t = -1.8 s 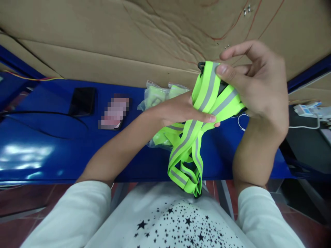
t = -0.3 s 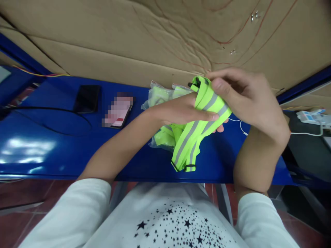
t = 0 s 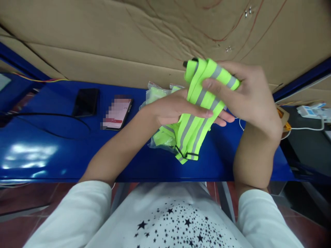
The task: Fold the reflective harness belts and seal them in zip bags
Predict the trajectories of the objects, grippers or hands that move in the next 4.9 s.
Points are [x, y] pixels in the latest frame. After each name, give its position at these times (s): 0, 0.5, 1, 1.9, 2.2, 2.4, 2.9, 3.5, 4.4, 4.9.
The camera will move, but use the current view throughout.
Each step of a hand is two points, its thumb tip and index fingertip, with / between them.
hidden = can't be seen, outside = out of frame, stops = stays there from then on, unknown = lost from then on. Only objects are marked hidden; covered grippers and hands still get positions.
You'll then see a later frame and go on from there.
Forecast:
neon reflective harness belt: [203, 102] [206, 107] [210, 101] [204, 98] [211, 89] [214, 95] [218, 97] [220, 98] [208, 82] [196, 76]
left hand: [225, 120]/[228, 116] [225, 128]/[224, 127] [211, 135]/[221, 132] [218, 124]/[224, 116] [220, 130]/[226, 117] [219, 139]/[228, 126] [228, 129]/[233, 116] [227, 136]/[233, 133] [216, 113]/[215, 96] [203, 97]/[198, 85]
right hand: [208, 77]/[201, 80] [212, 76]/[204, 79] [216, 87]/[212, 90] [200, 87]/[199, 72] [218, 60]/[222, 81] [225, 55]/[229, 90] [224, 58]/[231, 56] [233, 63]/[235, 55] [199, 98]/[210, 35] [185, 80]/[198, 65]

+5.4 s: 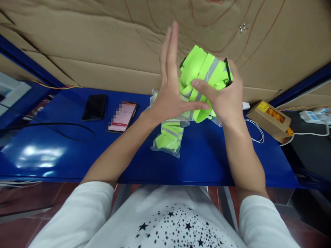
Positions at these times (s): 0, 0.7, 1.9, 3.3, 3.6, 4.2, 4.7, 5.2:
neon reflective harness belt: [204, 77] [199, 90] [191, 81] [211, 99] [212, 104] [209, 112] [202, 109] [200, 108]
clear zip bag: [157, 102] [157, 102] [157, 102] [185, 102] [185, 102] [191, 111] [190, 114] [190, 114]
left hand: [214, 110]/[202, 28] [202, 104]/[214, 88] [195, 71]/[206, 62] [197, 115]/[198, 80] [202, 122]/[208, 80] [202, 124]/[206, 97] [204, 126]/[207, 79] [207, 125]/[206, 67]
right hand: [192, 81]/[208, 66] [192, 76]/[185, 73] [182, 83]/[191, 56] [204, 100]/[203, 90] [204, 107]/[203, 93] [201, 117]/[199, 100] [193, 94]/[199, 93] [190, 85]/[199, 87]

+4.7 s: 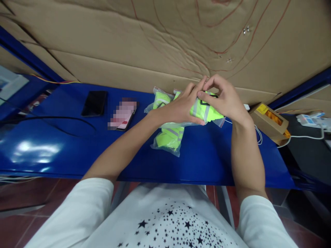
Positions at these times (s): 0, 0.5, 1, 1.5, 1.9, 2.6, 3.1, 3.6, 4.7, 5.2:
neon reflective harness belt: [204, 109] [202, 108] [199, 113] [201, 108] [181, 110] [179, 115] [177, 116] [177, 115] [181, 115] [182, 115]
clear zip bag: [192, 114] [193, 114] [193, 113] [195, 106] [189, 103] [184, 106] [181, 108] [180, 110] [183, 110] [183, 110]
left hand: [205, 126]/[211, 80] [209, 125]/[211, 68] [200, 118]/[223, 86] [201, 101]/[220, 68] [196, 112]/[197, 97] [179, 93]/[170, 92] [180, 92]/[174, 95] [181, 95]/[178, 99] [183, 93]/[173, 96] [183, 97]/[184, 97]
right hand: [197, 94]/[202, 93] [194, 85]/[202, 87] [203, 77]/[193, 82] [186, 112]/[184, 111] [206, 110]/[204, 109] [210, 108]/[209, 100] [208, 108]/[210, 111] [206, 110]/[210, 110] [199, 111]/[201, 110] [197, 110]/[200, 109]

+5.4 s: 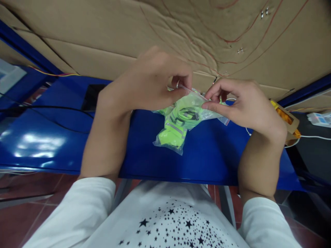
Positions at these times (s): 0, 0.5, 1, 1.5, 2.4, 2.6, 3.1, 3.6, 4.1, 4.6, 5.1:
neon reflective harness belt: [186, 112] [186, 113] [184, 114] [184, 113] [186, 110] [186, 109] [206, 106] stops
clear zip bag: [188, 107] [188, 109] [187, 109] [187, 109] [189, 101] [190, 100] [212, 96] [209, 99] stops
left hand: [190, 91]/[189, 95] [196, 93]/[194, 97] [196, 95]/[195, 97] [196, 96]/[194, 96] [184, 77]/[183, 81] [184, 76]/[185, 78] [186, 73]/[192, 67] unknown
right hand: [204, 106]/[207, 105] [204, 105]/[205, 107] [204, 105]/[204, 105] [199, 102]/[200, 104] [209, 97]/[210, 97] [210, 98]/[213, 98] [230, 86]/[231, 83] [200, 118]/[196, 116] [195, 132]/[190, 130] [198, 133]/[192, 130] [200, 135]/[194, 133]

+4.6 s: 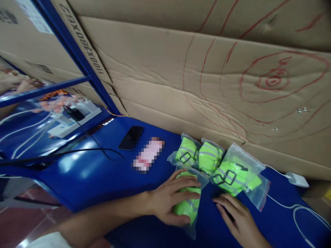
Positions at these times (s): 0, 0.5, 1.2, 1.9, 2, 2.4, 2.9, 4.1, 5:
neon reflective harness belt: [187, 198] [187, 198] [187, 198] [197, 223] [200, 221] [206, 196] [208, 199] [206, 206] [212, 210]
clear zip bag: [188, 198] [188, 198] [188, 198] [200, 219] [202, 220] [209, 200] [210, 203] [209, 212] [216, 198]
left hand: [190, 226]/[201, 198] [188, 222]/[202, 195] [188, 218]/[202, 194] outside outside/[212, 247] outside/[213, 244] [204, 246]/outside [195, 243]/outside [192, 203]/[185, 193]
right hand: [221, 207]/[213, 199] [224, 210]/[215, 203] [225, 210]/[216, 204] [222, 211]/[212, 199] [221, 211]/[214, 202] outside/[220, 243] [211, 247]/[210, 245] outside [242, 211]/[252, 220]

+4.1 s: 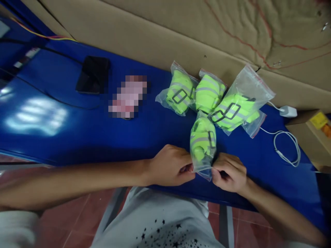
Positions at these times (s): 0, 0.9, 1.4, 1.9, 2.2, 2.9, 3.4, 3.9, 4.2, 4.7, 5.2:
neon reflective harness belt: [203, 140] [214, 140] [204, 148] [204, 147] [238, 151] stops
clear zip bag: [203, 145] [213, 134] [262, 113] [276, 139] [273, 144] stops
neon reflective harness belt: [180, 92] [180, 92] [180, 92] [180, 92] [180, 92] [182, 88] [196, 128] [202, 120] [201, 123] [202, 129] [193, 120]
clear zip bag: [178, 90] [178, 90] [178, 90] [178, 90] [178, 90] [184, 89] [193, 136] [201, 128] [200, 131] [202, 131] [186, 114]
left hand: [192, 166]/[186, 170] [189, 138]/[181, 131] [189, 156]/[195, 128] [194, 146]/[190, 124] [185, 112]/[187, 97] [170, 105]/[177, 78] [185, 134]/[188, 127] [197, 153]/[195, 149] [196, 153]/[195, 152] [182, 133]/[175, 143] [149, 102]/[136, 107]
right hand: [212, 167]/[213, 173] [250, 135]/[254, 143] [295, 123]/[293, 131] outside [246, 150]/[256, 139] [230, 135]/[236, 113] [203, 150]/[204, 145] [201, 150]/[201, 147] [202, 149]/[200, 150] [222, 145]/[220, 150] [226, 125]/[199, 127]

